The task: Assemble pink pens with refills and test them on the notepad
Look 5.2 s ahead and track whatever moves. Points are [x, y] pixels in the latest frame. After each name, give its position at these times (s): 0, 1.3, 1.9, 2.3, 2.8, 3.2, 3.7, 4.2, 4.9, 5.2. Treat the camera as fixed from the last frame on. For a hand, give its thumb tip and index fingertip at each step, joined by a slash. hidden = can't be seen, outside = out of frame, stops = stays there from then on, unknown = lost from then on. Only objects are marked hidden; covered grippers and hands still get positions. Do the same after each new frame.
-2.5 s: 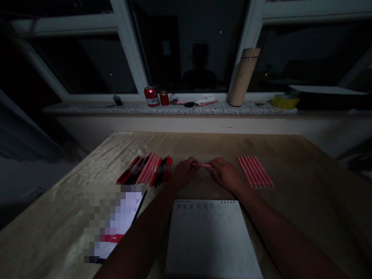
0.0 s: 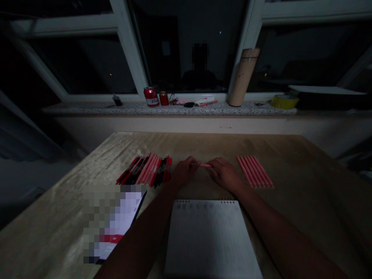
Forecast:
left hand: [200, 163]/[196, 167] [199, 165]/[197, 161] [199, 164]/[197, 169] [198, 163]/[196, 169] [197, 166]/[196, 167] [198, 163]/[195, 169] [205, 158]/[205, 161] [209, 159]/[209, 156] stops

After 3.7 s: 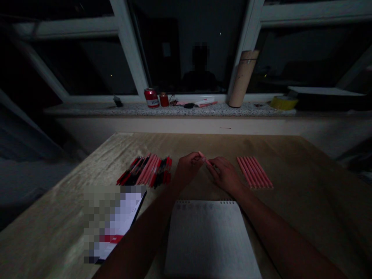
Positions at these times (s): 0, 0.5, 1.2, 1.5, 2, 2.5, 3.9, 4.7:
pink pen end section: hidden hidden hidden hidden [204, 151] [202, 148] [189, 152] [189, 168]
left hand: [204, 159]/[205, 162] [208, 159]/[208, 157] [208, 161]/[207, 158] [207, 160]/[207, 157] [205, 157]/[205, 154] [204, 155]/[204, 151] [190, 155]/[190, 155] [190, 163]/[185, 167]

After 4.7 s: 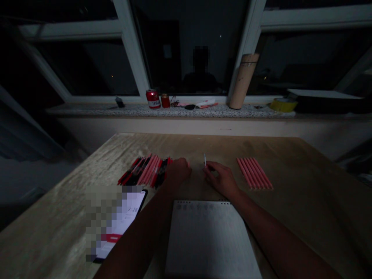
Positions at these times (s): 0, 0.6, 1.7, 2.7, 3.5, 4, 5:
left hand: [191, 164]/[186, 167] [191, 166]/[187, 168] [193, 150]/[191, 151] [193, 164]/[194, 164] [196, 159]/[200, 155] [206, 160]/[204, 161] [197, 163]/[197, 162]

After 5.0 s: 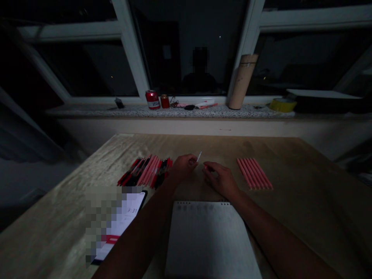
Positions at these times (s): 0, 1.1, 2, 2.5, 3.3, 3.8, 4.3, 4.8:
thin white pen refill: [199, 157] [200, 169] stops
left hand: [197, 164]/[197, 162] [199, 168]/[202, 166] [200, 158]/[200, 161] [191, 159]/[191, 166] [189, 163]/[190, 164] [192, 170]/[191, 170] [193, 173]/[192, 174] [195, 172]/[193, 174]

